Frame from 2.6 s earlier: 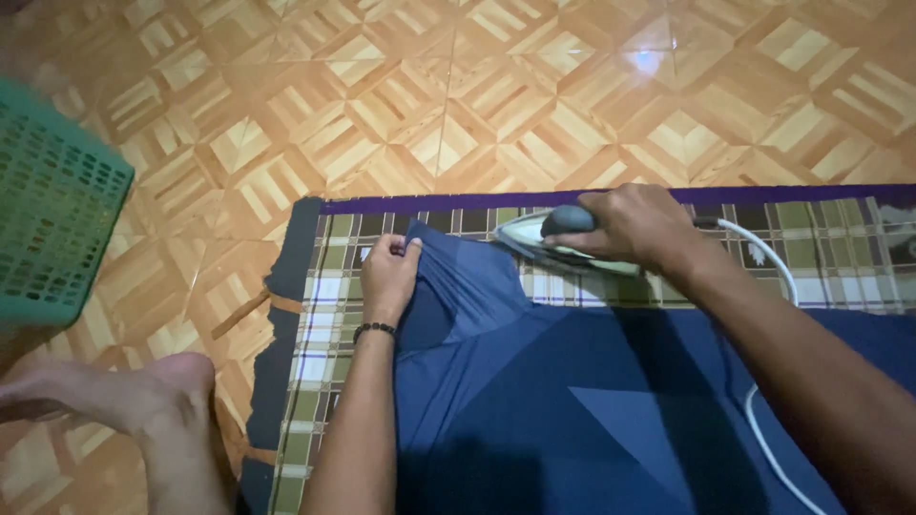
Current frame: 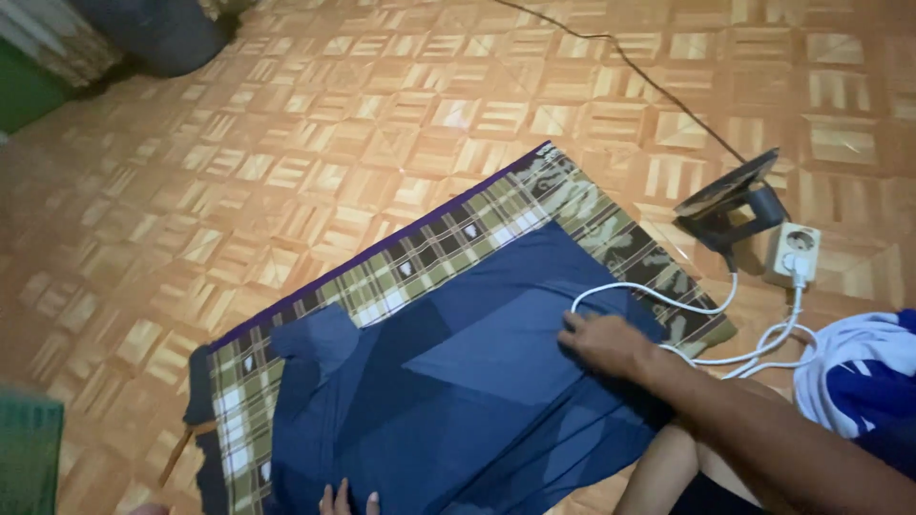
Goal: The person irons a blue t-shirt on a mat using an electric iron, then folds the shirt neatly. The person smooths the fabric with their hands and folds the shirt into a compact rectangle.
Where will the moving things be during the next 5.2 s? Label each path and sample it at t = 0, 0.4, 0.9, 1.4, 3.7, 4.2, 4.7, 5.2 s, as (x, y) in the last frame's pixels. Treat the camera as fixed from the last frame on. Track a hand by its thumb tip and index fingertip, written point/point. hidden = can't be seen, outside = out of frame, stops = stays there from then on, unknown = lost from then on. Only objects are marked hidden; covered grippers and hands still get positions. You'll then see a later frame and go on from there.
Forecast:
blue patterned t-shirt: hidden (471, 389) (484, 386) (476, 369) hidden (454, 361) (453, 344) (446, 345)
white power cord: (673, 336) (756, 316) hidden hidden (749, 324) (754, 327) (581, 387) (581, 387)
right hand: (579, 343)/(570, 339) (699, 333)/(692, 327) (578, 262)/(616, 269) (540, 247)/(558, 238) (657, 287)/(681, 291) (679, 310)/(697, 319) (493, 451)/(496, 436) (497, 439)/(458, 418)

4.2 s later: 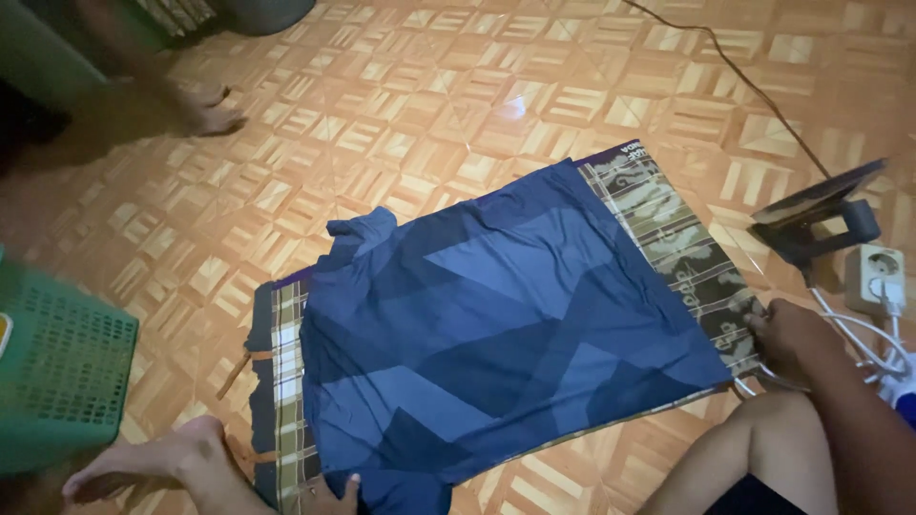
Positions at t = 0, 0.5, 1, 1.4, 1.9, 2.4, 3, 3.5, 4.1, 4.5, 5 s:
blue patterned t-shirt: (494, 340) (498, 322) (494, 319) (486, 322) (485, 310) (500, 287) (487, 284) (477, 291) (475, 291) (471, 300) (467, 301)
white power cord: (847, 338) (813, 315) stops
left hand: (356, 464)/(319, 474) (385, 492)/(378, 506) (333, 498)/(344, 504) (337, 514)/(309, 510) (300, 439)/(308, 427) (261, 412)/(266, 405) (307, 419)/(307, 421) (321, 426)/(319, 435) (313, 429)/(310, 431) (315, 432)/(304, 442) (308, 438)/(297, 448)
right hand: (749, 319)/(766, 331) (538, 423)/(543, 409) (541, 415)/(504, 387) (706, 349)/(679, 328) (689, 296)/(675, 294) (645, 267)/(675, 281) (639, 269)/(649, 271) (633, 265)/(642, 258) (641, 261)/(650, 259) (640, 266)/(647, 270) (638, 270)/(665, 270)

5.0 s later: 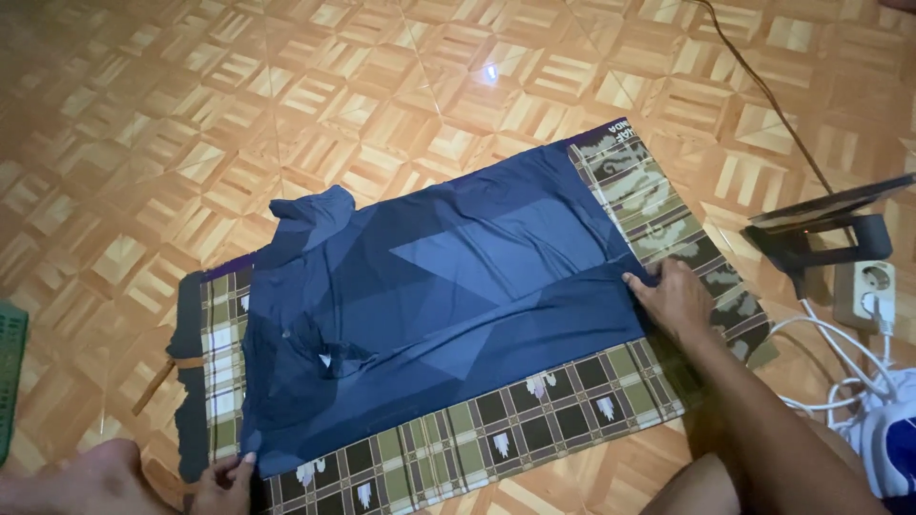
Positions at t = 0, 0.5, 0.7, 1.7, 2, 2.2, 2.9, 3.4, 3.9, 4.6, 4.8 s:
blue patterned t-shirt: (437, 303) (441, 303) (445, 302) (477, 327) (465, 329) (462, 333) (462, 325) (452, 324) (480, 319) (465, 327) (459, 327)
left hand: (250, 455)/(238, 466) (267, 433)/(257, 447) (266, 437)/(258, 443) (307, 472)/(313, 458) (349, 469)/(342, 450) (344, 467)/(340, 451) (216, 469)/(229, 476) (221, 369)/(234, 352) (314, 364)/(308, 363) (338, 420)/(311, 392) (348, 428)/(323, 399)
right hand: (626, 276)/(653, 276) (615, 263)/(636, 275) (623, 267)/(640, 270) (505, 337)/(510, 326) (347, 420)/(347, 375) (369, 362)/(364, 346) (399, 414)/(394, 380) (396, 413)/(392, 380) (378, 366)/(396, 352) (592, 335)/(575, 312) (632, 332)/(622, 306)

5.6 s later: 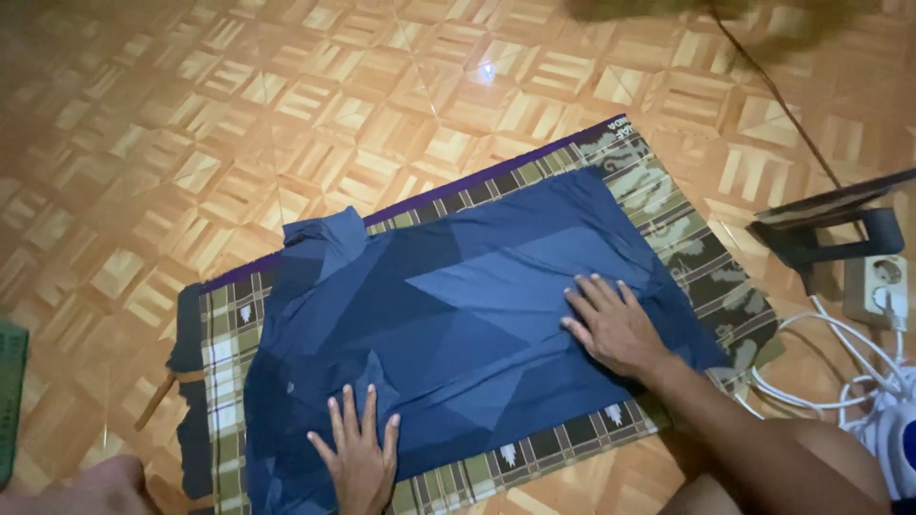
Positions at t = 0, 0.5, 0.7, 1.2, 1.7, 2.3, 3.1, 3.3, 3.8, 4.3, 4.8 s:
blue patterned t-shirt: (465, 336) (483, 334) (492, 326) (493, 318) (483, 364) (475, 366) (488, 364) (484, 367) (489, 368) (487, 367) (483, 364)
left hand: (398, 420)/(373, 388) (318, 358)/(314, 347) (288, 286)/(264, 284) (310, 250)/(295, 259) (316, 417)/(303, 393) (318, 406)/(318, 403) (296, 341)/(290, 320) (287, 337)/(281, 311) (329, 442)/(309, 421) (253, 449)/(257, 441) (249, 366)/(253, 373)
right hand: (565, 325)/(565, 289) (606, 209)/(639, 205) (583, 190)/(611, 186) (585, 176)/(590, 176) (643, 262)/(629, 250) (595, 283)/(608, 281) (387, 317)/(381, 305) (380, 323)/(375, 306) (392, 422)/(399, 385) (423, 465)/(403, 451) (416, 460)/(399, 449)

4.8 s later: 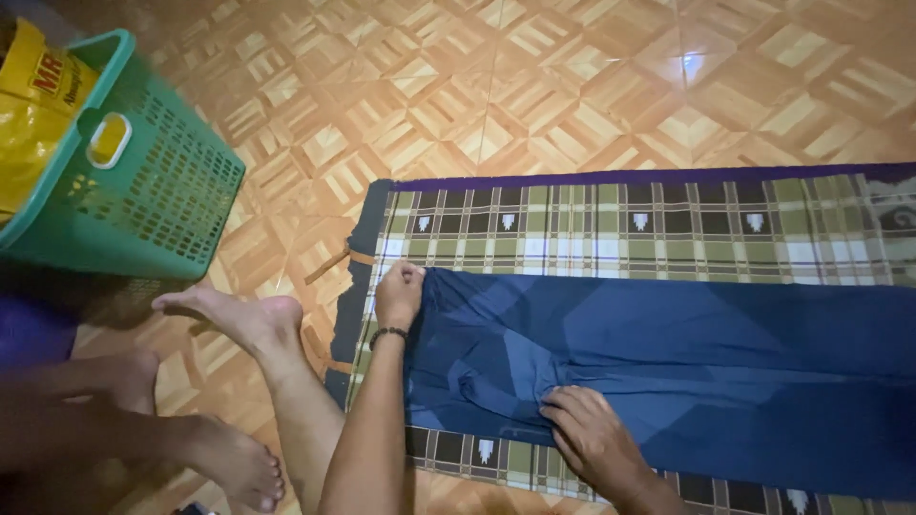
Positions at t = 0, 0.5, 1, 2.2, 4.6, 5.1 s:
blue patterned t-shirt: (658, 372) (670, 373) (661, 376) (634, 372) hidden (663, 368)
left hand: (419, 270)/(419, 277) (438, 271)/(432, 281) (469, 357)/(472, 339) (564, 398)/(549, 358) (355, 381)/(353, 369) (412, 355)/(392, 348)
right hand: (553, 429)/(539, 411) (550, 427)/(537, 408) (552, 431)/(542, 412) outside unknown

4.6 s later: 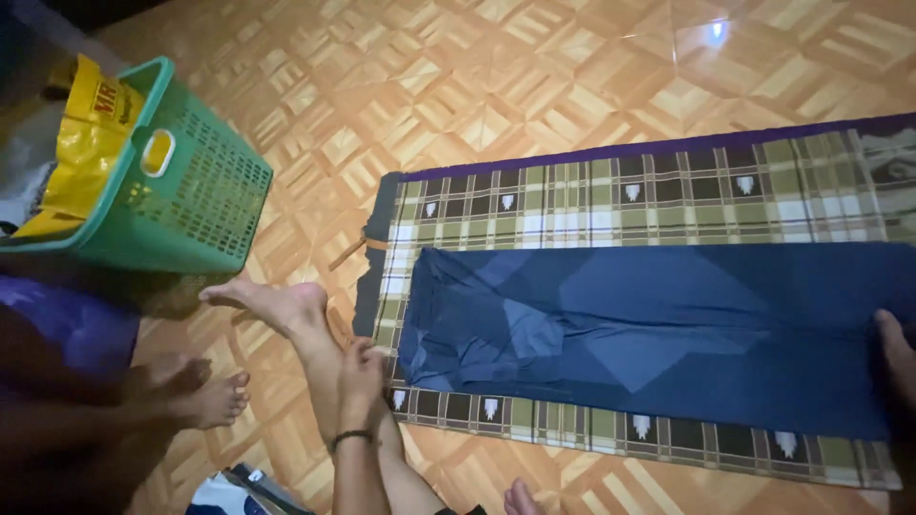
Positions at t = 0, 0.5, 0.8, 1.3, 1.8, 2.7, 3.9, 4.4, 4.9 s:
blue patterned t-shirt: hidden (656, 329) (655, 330) (638, 333) (605, 331) (613, 336) (643, 329) (623, 327) (623, 324)
left hand: (372, 352)/(371, 343) (420, 325)/(403, 321) (416, 269)/(411, 272) (426, 268)/(426, 266) (605, 407)/(606, 403) (804, 283)/(793, 268) (801, 277)/(776, 251) (803, 278)/(780, 249) (801, 272)/(787, 252)

